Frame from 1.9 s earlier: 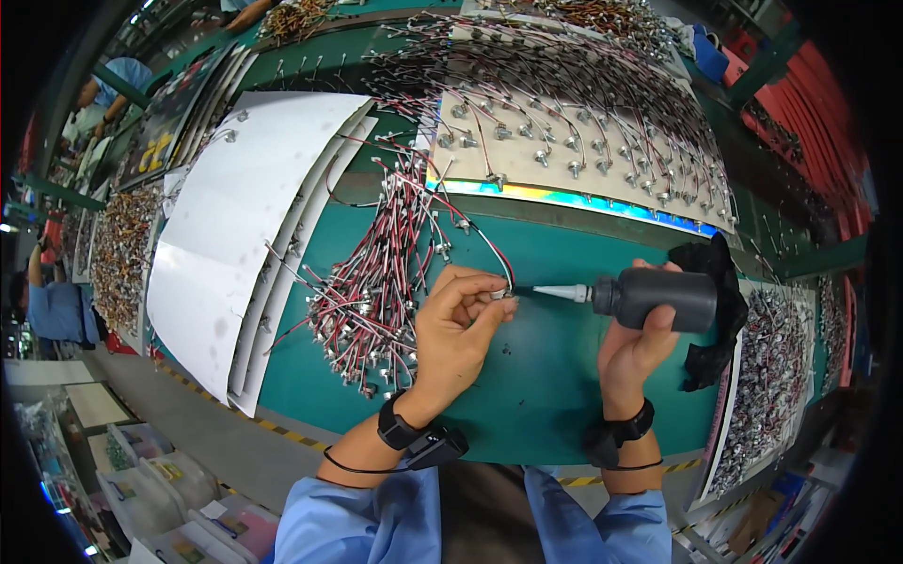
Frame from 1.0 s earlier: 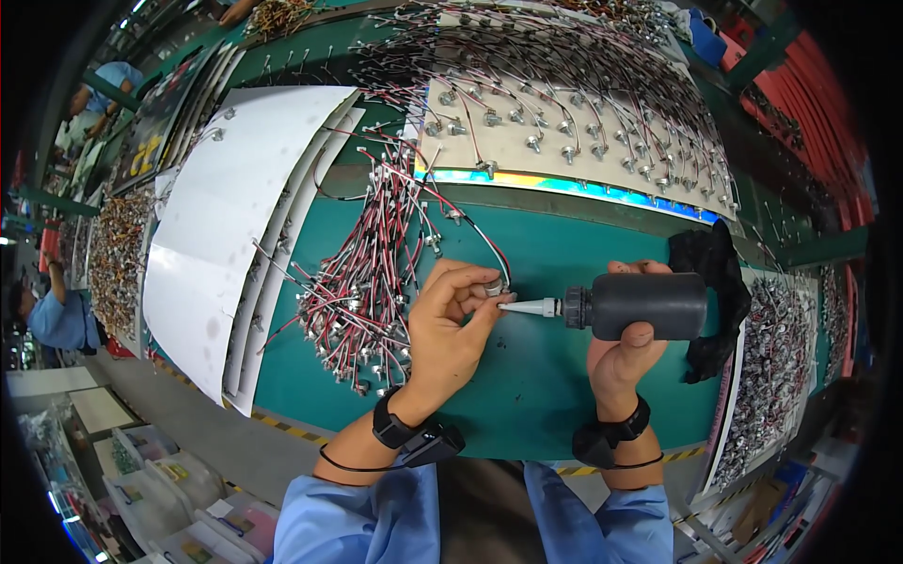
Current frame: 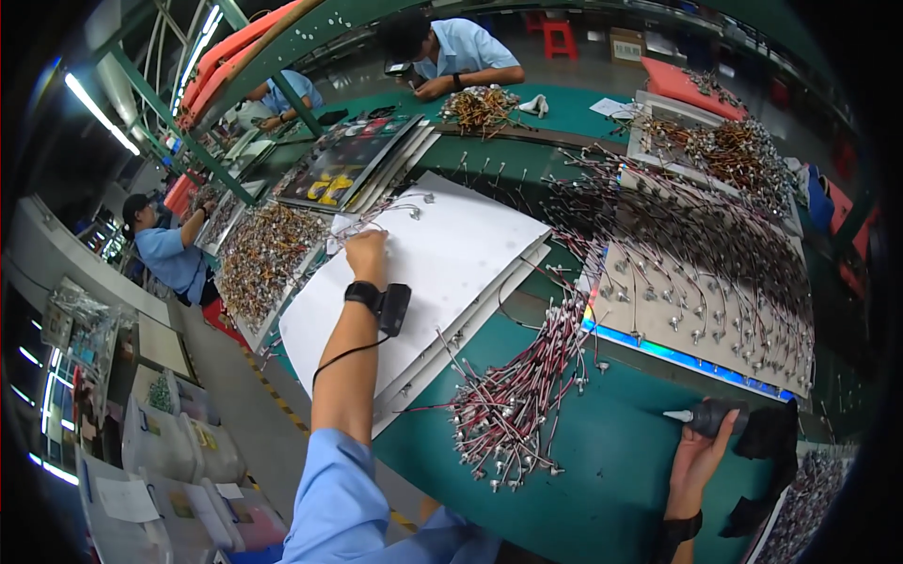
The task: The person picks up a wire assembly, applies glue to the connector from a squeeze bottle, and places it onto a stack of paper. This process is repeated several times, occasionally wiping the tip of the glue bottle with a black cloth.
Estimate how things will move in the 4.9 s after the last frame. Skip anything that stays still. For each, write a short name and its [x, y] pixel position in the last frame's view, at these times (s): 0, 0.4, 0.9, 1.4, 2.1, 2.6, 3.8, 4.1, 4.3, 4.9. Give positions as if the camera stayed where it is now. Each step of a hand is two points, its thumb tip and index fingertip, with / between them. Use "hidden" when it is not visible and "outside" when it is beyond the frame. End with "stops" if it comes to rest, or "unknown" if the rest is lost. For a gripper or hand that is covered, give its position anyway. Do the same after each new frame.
dark glue squeeze bottle: [714, 417] [715, 420] [708, 412] [705, 409] [708, 414] [713, 411] [715, 406] [717, 407] [719, 409] [732, 413]
wire assembly with metal connector: [361, 228] [370, 224] [382, 221] stops
wire assembly with metal connector: hidden hidden [556, 428] [552, 422] [560, 398] [572, 389] [587, 356] [602, 380] [612, 390] [622, 389]
left hand: [382, 232]/[378, 234] [401, 227]/[394, 231] [509, 398]/[508, 375] [549, 475]/[555, 458] [557, 426]/[560, 409] [568, 433]/[567, 424] [595, 390]/[609, 377] [619, 425]/[629, 414] [629, 435]/[637, 426] [633, 434]/[637, 421]
right hand: [736, 414]/[722, 401] [736, 418]/[723, 398] [735, 405]/[720, 397] [730, 404]/[712, 401] [737, 406]/[723, 406] [737, 405]/[723, 408] [740, 401]/[726, 395] [742, 401]/[727, 394] [744, 404]/[730, 395] [755, 411]/[741, 396]

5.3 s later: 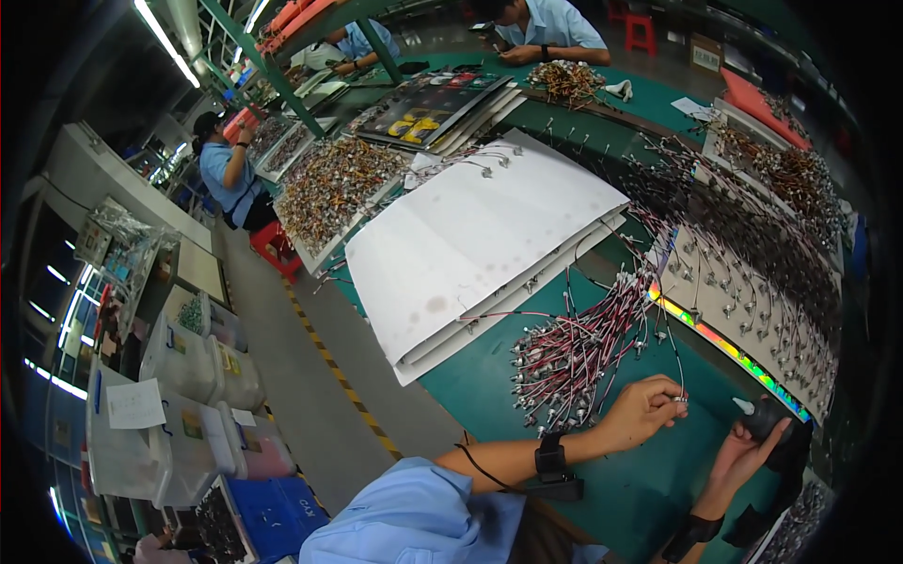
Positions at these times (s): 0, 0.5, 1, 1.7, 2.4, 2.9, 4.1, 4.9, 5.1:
dark glue squeeze bottle: [763, 417] [763, 418] [759, 431] [747, 450] [745, 449] [746, 450] [746, 441] [752, 420] [749, 415]
wire assembly with metal connector: [677, 361] [677, 354] [671, 344] [680, 351] [681, 352] [681, 353] [688, 350] [583, 223] [443, 164]
left hand: [679, 406]/[684, 397] [675, 403]/[683, 394] [662, 397]/[672, 384] [664, 410]/[673, 398] unknown
right hand: [784, 423]/[774, 403] [784, 422]/[775, 401] [778, 446]/[778, 409] [738, 465]/[768, 424] [732, 464]/[765, 424] [733, 461]/[768, 425] [739, 447]/[768, 419] [770, 418]/[761, 413] [768, 411]/[759, 404]

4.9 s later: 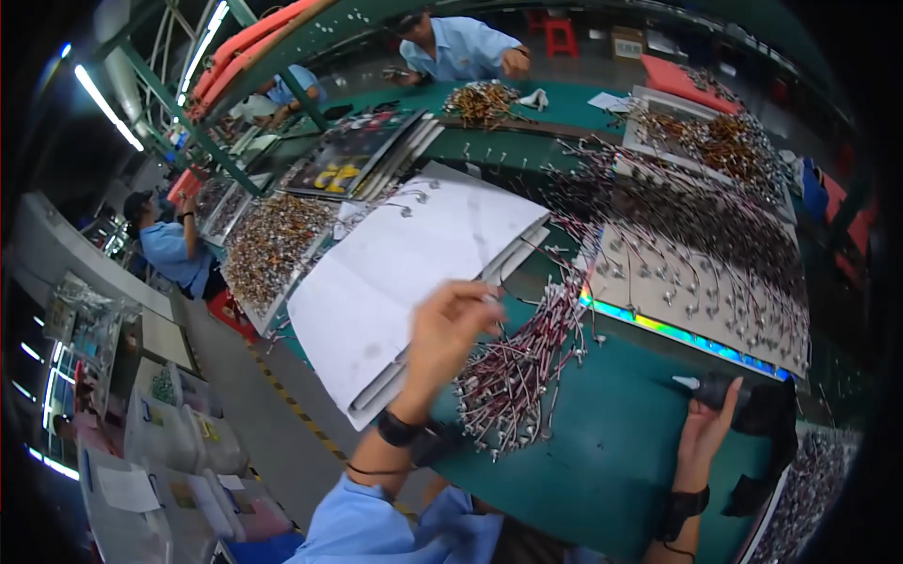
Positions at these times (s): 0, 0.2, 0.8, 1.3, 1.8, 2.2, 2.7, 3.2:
dark glue squeeze bottle: [720, 392] [715, 388] [713, 387] [711, 384] stops
wire assembly with metal connector: [483, 250] [353, 215] [363, 222] stops
wire assembly with metal connector: [593, 321] [593, 321] [593, 321] [593, 321] [588, 304] [588, 302] [549, 269] [497, 189]
left hand: [485, 306]/[486, 290] [370, 227]/[368, 221] [383, 227]/[380, 226] [437, 276]/[438, 267] [602, 345]/[598, 333] [592, 344]/[595, 336] [531, 303]/[535, 284] [487, 280]/[493, 270]
right hand: [738, 385]/[728, 383] [735, 380]/[724, 374] [733, 377]/[719, 372] [733, 374]/[720, 371] [734, 373]/[720, 376] [735, 372]/[721, 373] [735, 371]/[727, 360] [736, 372]/[729, 360]

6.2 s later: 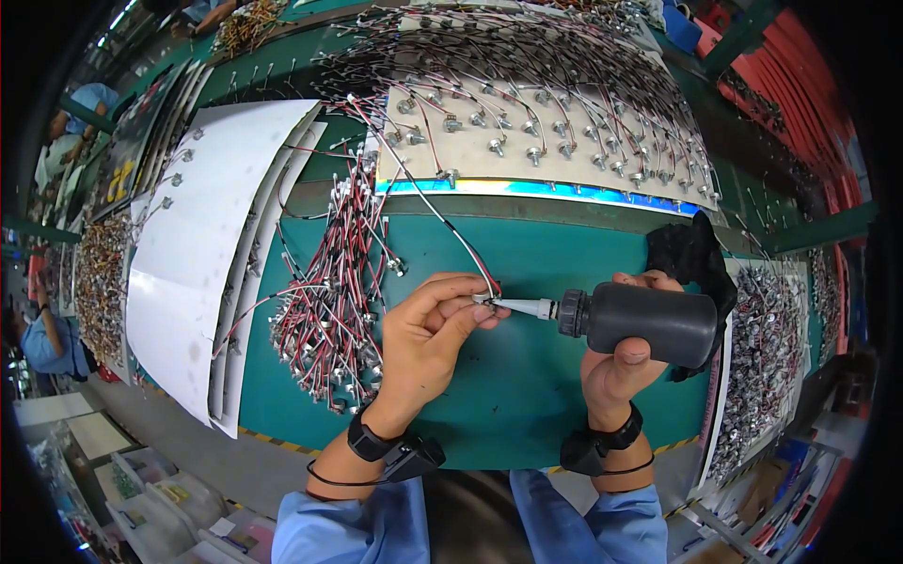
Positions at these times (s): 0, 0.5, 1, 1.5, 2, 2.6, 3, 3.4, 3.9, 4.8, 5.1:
dark glue squeeze bottle: hidden [644, 320] [643, 321] [643, 317] [646, 258] [624, 243] [620, 247] [639, 259] [619, 331] [607, 331] [606, 330]
wire assembly with metal connector: [449, 226] [451, 223] [455, 221] [466, 216] [236, 223] [135, 239] [145, 235] stops
wire assembly with metal connector: hidden hidden hidden hidden hidden hidden [366, 241] [410, 232] [410, 250] [421, 255] [421, 256]
left hand: [478, 310]/[486, 285] [478, 307]/[484, 285] [479, 306]/[486, 281] [479, 304]/[488, 275] [283, 261]/[283, 236] [156, 226]/[155, 231] [403, 279]/[390, 269] [438, 283]/[440, 266] [450, 311]/[456, 289] [457, 318]/[466, 297] [460, 319]/[466, 297]

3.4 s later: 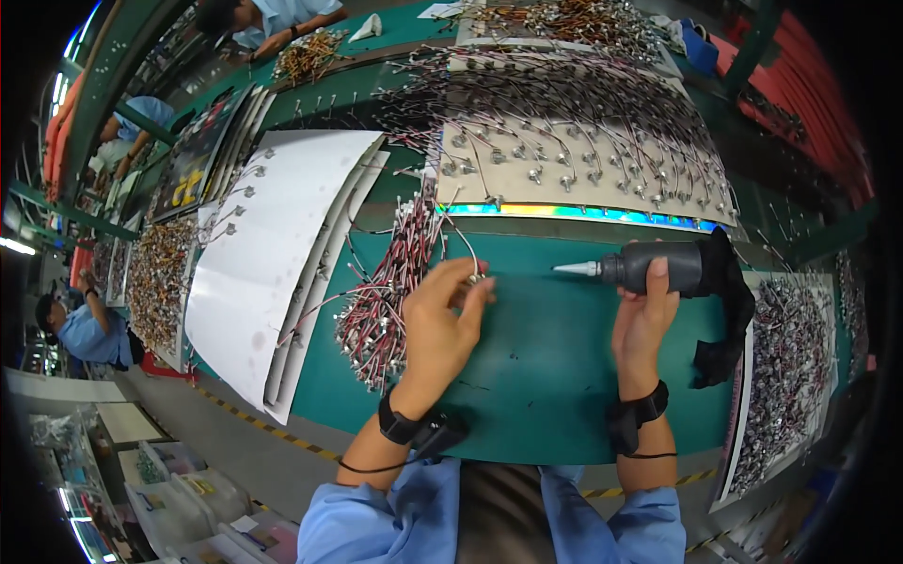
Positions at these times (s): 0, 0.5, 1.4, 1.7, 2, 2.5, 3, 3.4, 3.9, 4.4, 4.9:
dark glue squeeze bottle: [653, 268] [629, 322] [620, 322] [619, 322] [621, 322] [623, 322] [619, 307] [638, 268] [627, 260] [625, 260] [609, 257]
wire assembly with metal connector: [463, 240] [464, 256] [472, 262] [472, 262] [471, 262] [471, 262] [471, 254] [407, 231] [190, 260] [207, 250] [207, 250]
left hand: [484, 288]/[486, 274] [493, 312]/[498, 294] [499, 318]/[507, 300] [501, 319]/[507, 300] [500, 317]/[506, 299] [500, 321]/[506, 303] [500, 316]/[505, 293] [446, 290]/[451, 259] [216, 255]/[215, 255] [234, 234]/[225, 231] [370, 294]/[368, 283]
right hand: [666, 260]/[649, 250] [624, 358]/[649, 278] [608, 360]/[641, 278] [601, 359]/[639, 279] [603, 360]/[642, 279] [599, 353]/[646, 283] [601, 330]/[641, 268] [650, 257]/[637, 261] [644, 242]/[631, 254] [642, 241]/[630, 255] [614, 242]/[603, 249]

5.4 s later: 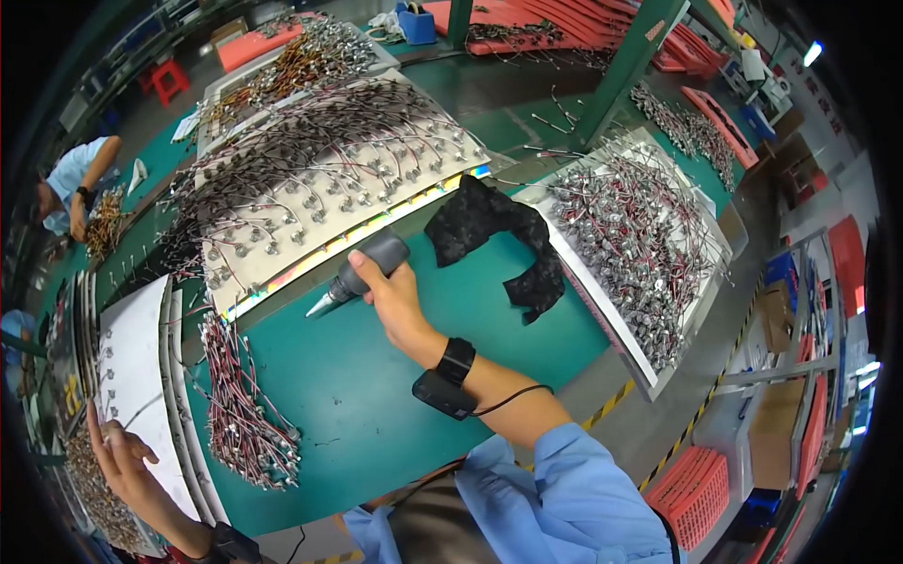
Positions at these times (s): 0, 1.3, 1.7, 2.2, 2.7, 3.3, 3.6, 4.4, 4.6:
dark glue squeeze bottle: [367, 269] [379, 267] [368, 304] [361, 331] [358, 337] [359, 336] [361, 335] [392, 264] [403, 258]
wire assembly with metal connector: [144, 409] [244, 338] [258, 330] [270, 333] [272, 334] [269, 334] [270, 332] [233, 351] [117, 365]
left hand: [121, 428]/[111, 406] [269, 379]/[263, 364] [298, 379]/[292, 365] [307, 388]/[300, 374] [309, 389]/[301, 375] [308, 389]/[300, 375] [306, 388]/[299, 372] [266, 407]/[256, 388] [145, 404]/[141, 395]
right hand: [358, 253]/[363, 260] [382, 251]/[379, 262] [371, 311]/[369, 262] [353, 365]/[366, 280] [348, 377]/[365, 288] [349, 377]/[366, 285] [352, 377]/[369, 285] [385, 263]/[393, 247] [401, 245]/[398, 252]

